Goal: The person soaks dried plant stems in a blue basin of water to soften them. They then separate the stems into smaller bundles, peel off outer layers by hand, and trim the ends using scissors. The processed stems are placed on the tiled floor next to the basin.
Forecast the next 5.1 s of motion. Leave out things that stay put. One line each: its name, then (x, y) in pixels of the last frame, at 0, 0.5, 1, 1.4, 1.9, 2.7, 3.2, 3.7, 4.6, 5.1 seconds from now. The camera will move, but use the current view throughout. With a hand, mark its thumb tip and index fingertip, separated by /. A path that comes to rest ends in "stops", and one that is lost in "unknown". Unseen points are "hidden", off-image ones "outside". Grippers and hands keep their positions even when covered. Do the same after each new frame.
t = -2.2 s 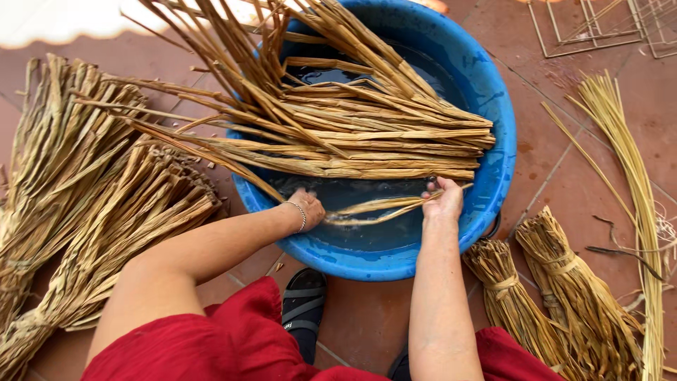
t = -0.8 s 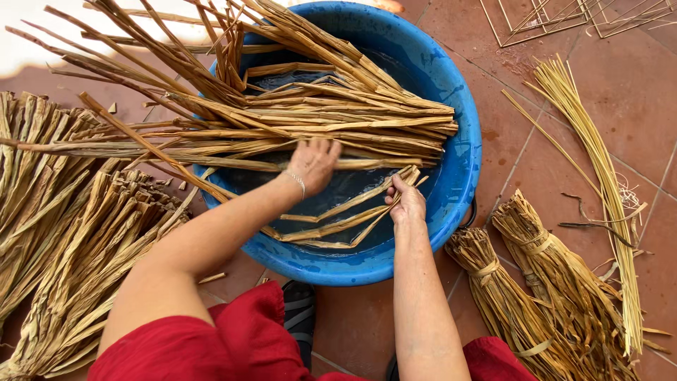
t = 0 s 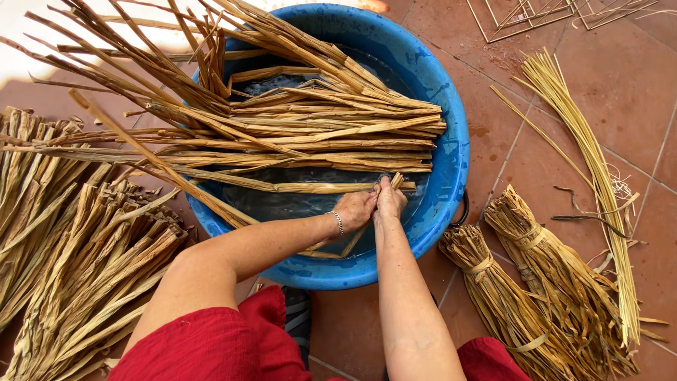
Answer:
bunch of wet plant stems: (312, 246) (309, 246) (305, 237) (315, 225) (284, 213) (309, 214) (322, 232) (310, 245) (309, 203) (363, 200)
left hand: (376, 197)/(374, 200) (368, 185)/(364, 200) (358, 212)/(347, 220) (304, 236)/(293, 238) (167, 234)/(162, 235) (282, 225)/(282, 221) (370, 187)/(368, 194) (387, 197)/(377, 208) (287, 211)/(276, 211) (274, 205)/(266, 205)
right hand: (384, 176)/(381, 181) (375, 175)/(375, 181) (396, 181)/(396, 184) (399, 181)/(401, 181) (406, 183)/(405, 183) (400, 177)/(402, 183) (382, 180)/(384, 181) (398, 181)/(394, 184) (443, 162)/(433, 163) (532, 170)/(516, 171)

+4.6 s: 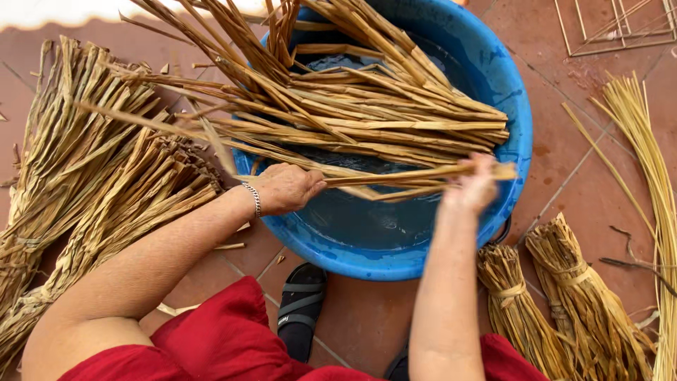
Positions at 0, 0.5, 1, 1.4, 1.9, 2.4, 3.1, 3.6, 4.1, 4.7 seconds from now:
bunch of wet plant stems: (344, 182) (398, 188) (381, 204) (356, 194) (338, 206) (347, 204) (359, 222) (348, 219) (347, 223) (362, 205)
left hand: (322, 185)/(311, 185) (309, 179)/(301, 178) (362, 203)/(377, 166) (325, 181)/(323, 180) (309, 220)/(307, 206) (380, 170)/(390, 153) (414, 176)/(405, 172) (416, 174)/(407, 172) (411, 177)/(398, 183) (380, 187)/(372, 189)
right hand: (489, 162)/(477, 162) (591, 183)/(572, 182) (500, 163)/(501, 164) (445, 179)/(443, 177) (453, 165)/(449, 166) (443, 157)/(440, 167) (430, 166)/(428, 167) (428, 149)/(421, 158) (414, 156)/(413, 159) (454, 159)/(453, 159)

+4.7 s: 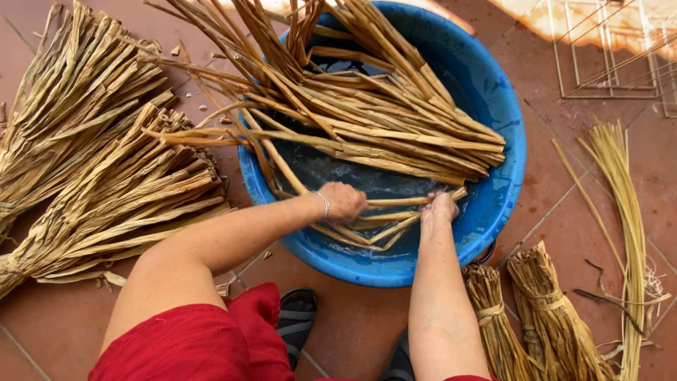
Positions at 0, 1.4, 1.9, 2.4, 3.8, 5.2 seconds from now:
bunch of wet plant stems: (344, 222) (370, 182) (417, 178) (421, 194) (377, 208) (394, 229)
right hand: (439, 191)/(438, 192) (383, 160)/(379, 160) (582, 116)/(574, 115) (593, 125)/(584, 122) (407, 171)/(406, 173) (395, 180)/(400, 176)

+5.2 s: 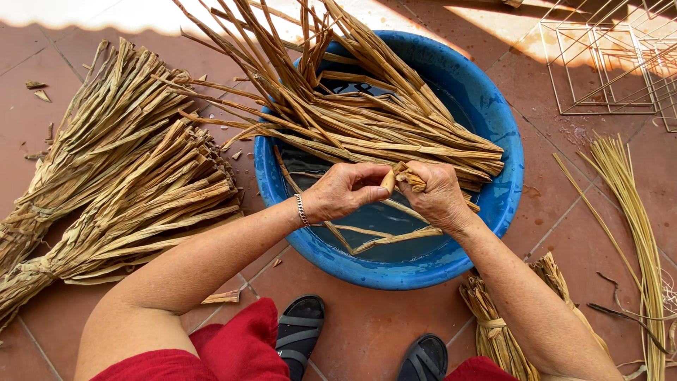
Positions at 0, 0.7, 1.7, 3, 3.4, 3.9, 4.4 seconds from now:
bunch of wet plant stems: (397, 228) (399, 220) (396, 214) (398, 224) (396, 224) (404, 209) (411, 214)
left hand: (384, 193)/(394, 171) (367, 165)/(370, 165) (356, 173)/(355, 166) (376, 187)/(374, 179) (387, 190)/(388, 176) (347, 145)/(356, 141) (366, 172)/(375, 158)
right hand: (396, 180)/(401, 177) (393, 180)/(386, 176) (397, 189)/(399, 198) (393, 180)/(395, 181) (388, 180)/(392, 180) (437, 142)/(433, 145) (440, 123)/(428, 125)

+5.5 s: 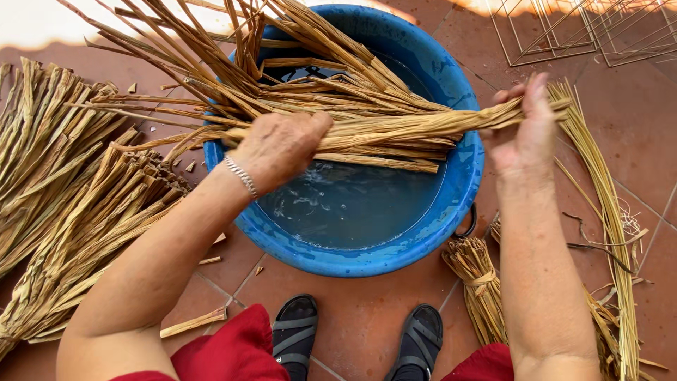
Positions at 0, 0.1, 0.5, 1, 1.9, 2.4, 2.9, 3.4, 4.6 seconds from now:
bunch of wet plant stems: (365, 131) (354, 135) (316, 201) (306, 213) (334, 171) (338, 185) (345, 146) (528, 69) (547, 165)
larger tied bundle of dried stems: (598, 317) (598, 317) (598, 317) (598, 317) (598, 317) (598, 317) (598, 317) (598, 317) (609, 294)
left hand: (314, 141)/(315, 136) (301, 127)/(302, 125) (305, 206)/(298, 195) (285, 200)/(283, 200) (271, 178)/(260, 169) (265, 186)/(259, 171) (265, 148)/(252, 138) (412, 56)/outside (409, 205)/(417, 194)
right hand: (548, 77)/(522, 97) (510, 95)/(493, 114) (404, 180)/(425, 171) (373, 230)/(365, 220) (442, 189)/(450, 181) (436, 200)/(444, 193) (478, 192)/(487, 179) (607, 183)/(613, 173) (518, 276)/(555, 235)

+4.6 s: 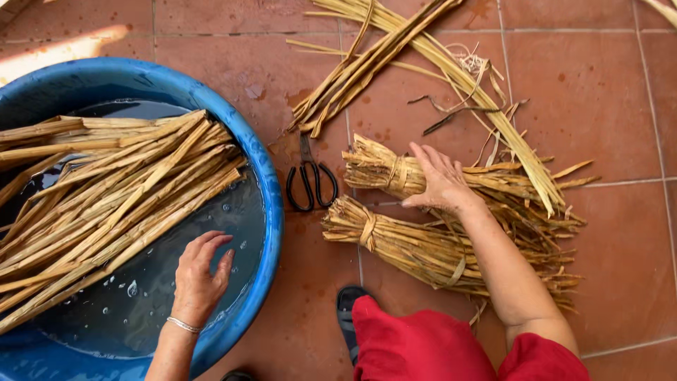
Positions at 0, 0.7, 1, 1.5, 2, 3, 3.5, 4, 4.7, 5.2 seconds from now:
smaller tied bundle of dried stems: (418, 249) (399, 295) (374, 302) (374, 302) hidden hidden hidden hidden hidden hidden
larger tied bundle of dried stems: (465, 188) (466, 296) (340, 334) stops
small bunch of a few wet stems: hidden hidden hidden (135, 301) (168, 274) (191, 306) (212, 287) (193, 323) (181, 324) (171, 289)
left hand: (232, 254)/(229, 239) (242, 264)/(238, 252) (204, 233)/(195, 210) (184, 236)/(192, 230) (202, 217)/(209, 222) (110, 344)/(107, 341) (226, 261)/(228, 255) (148, 248)/(164, 253) (177, 233)/(200, 240) (210, 232)/(210, 238)
right hand: (406, 207)/(411, 142) (450, 296)/(446, 255) (436, 295)/(433, 242) (198, 250)/(214, 252) (222, 145)/(209, 159) (204, 175)/(206, 182) (219, 214)/(222, 207) (173, 224)/(179, 220) (157, 228)/(158, 235) (228, 114)/(223, 128)

